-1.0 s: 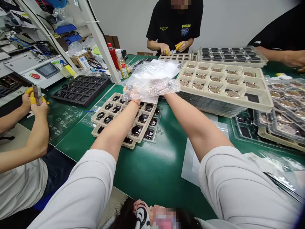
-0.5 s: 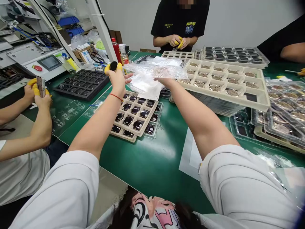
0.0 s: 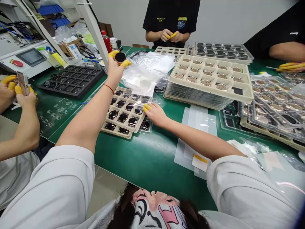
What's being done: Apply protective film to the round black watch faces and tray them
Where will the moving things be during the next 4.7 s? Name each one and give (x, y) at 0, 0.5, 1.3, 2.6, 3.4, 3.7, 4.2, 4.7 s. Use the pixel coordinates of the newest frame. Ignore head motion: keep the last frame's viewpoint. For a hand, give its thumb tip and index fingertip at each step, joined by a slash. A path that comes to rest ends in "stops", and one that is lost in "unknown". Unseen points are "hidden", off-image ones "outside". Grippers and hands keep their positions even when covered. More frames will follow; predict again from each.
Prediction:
round black watch face: (104, 70) (103, 80) (179, 172) (184, 184) (182, 183) (173, 179) (174, 185) (177, 182)
flat clear zip bag: (142, 104) (151, 109) (206, 219) stops
small white wiping cloth: hidden hidden hidden (233, 138) (184, 194) (245, 172) (229, 169) (229, 169)
right hand: (146, 113)/(142, 110) (153, 100)/(152, 100) (189, 152)/(184, 144) (237, 143)/(235, 143) (197, 207)/(189, 204) (242, 194)/(236, 181) (190, 182)/(189, 182) (186, 178)/(189, 179)

